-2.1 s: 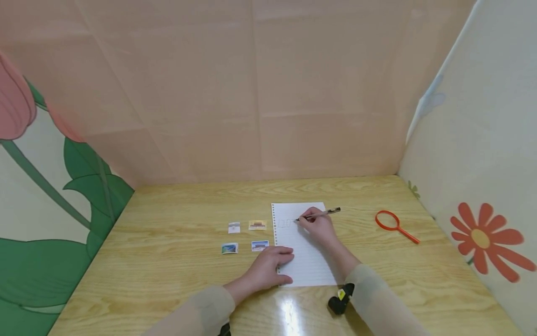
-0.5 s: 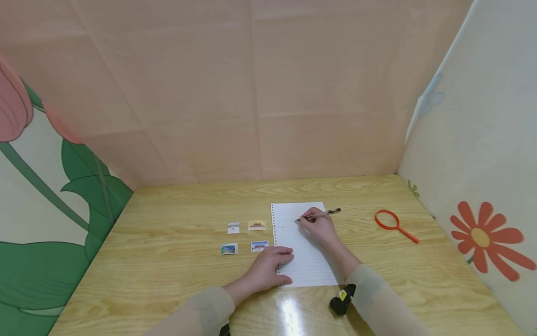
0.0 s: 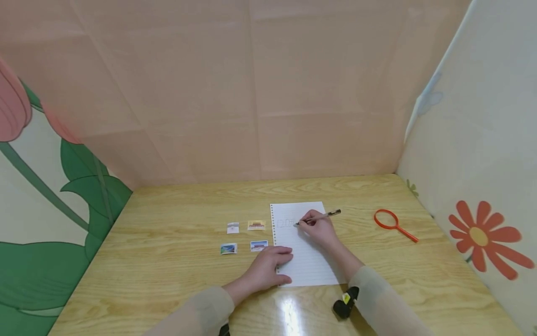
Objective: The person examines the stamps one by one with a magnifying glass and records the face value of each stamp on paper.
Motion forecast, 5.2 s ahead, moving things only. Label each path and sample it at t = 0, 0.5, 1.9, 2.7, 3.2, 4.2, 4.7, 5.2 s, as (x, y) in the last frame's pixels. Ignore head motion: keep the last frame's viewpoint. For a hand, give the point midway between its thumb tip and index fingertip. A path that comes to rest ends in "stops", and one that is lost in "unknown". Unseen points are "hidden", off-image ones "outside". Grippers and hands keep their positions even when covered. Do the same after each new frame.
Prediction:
black and clear pen: (318, 217) (324, 218) (325, 232) (334, 229) (348, 229) (359, 235) stops
right hand: (312, 223) (316, 223) (323, 218) (330, 213) (347, 211) (361, 219) stops

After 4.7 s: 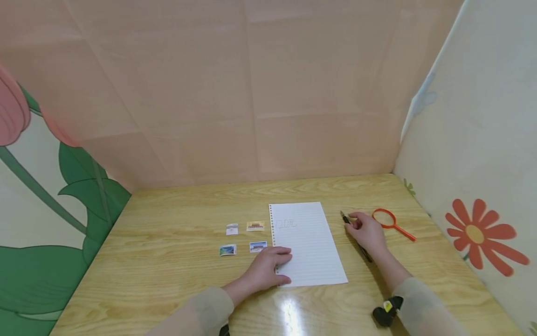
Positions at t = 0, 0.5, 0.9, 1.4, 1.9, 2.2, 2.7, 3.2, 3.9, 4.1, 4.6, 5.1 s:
right hand: (359, 221) (358, 222) (357, 223) (359, 221) (380, 216) (394, 217) (406, 220) (411, 224) (411, 228) stops

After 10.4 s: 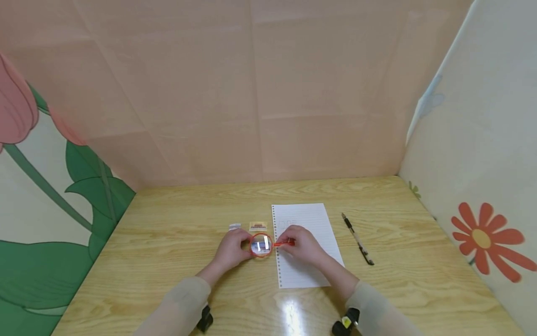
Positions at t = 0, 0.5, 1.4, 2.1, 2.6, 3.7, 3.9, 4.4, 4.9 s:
red magnifying glass: (273, 245) (304, 235) (370, 222) (392, 226) (397, 227) stops
left hand: (265, 249) (267, 247) (302, 254) (311, 261) (310, 264) stops
right hand: (289, 246) (319, 238) (387, 226) (408, 232) (413, 232) (374, 220) (366, 220) (359, 222) (357, 223)

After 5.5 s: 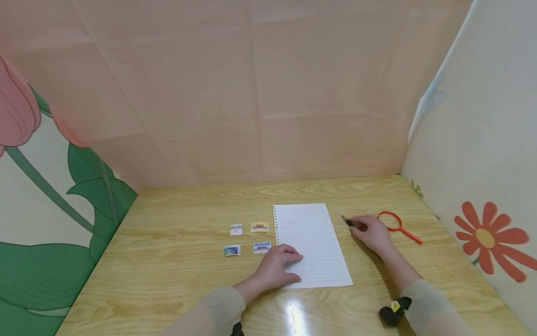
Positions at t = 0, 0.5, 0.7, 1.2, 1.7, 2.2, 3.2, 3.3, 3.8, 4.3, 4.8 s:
black and clear pen: (361, 237) (359, 239) (355, 239) (344, 238) (347, 229) (346, 212) (334, 211) (333, 211) (333, 213) (335, 213) (337, 211)
right hand: (360, 225) (356, 224) (351, 223) (345, 219) (341, 217) (335, 212) (326, 217) (326, 217) (326, 218) (327, 220) (330, 216)

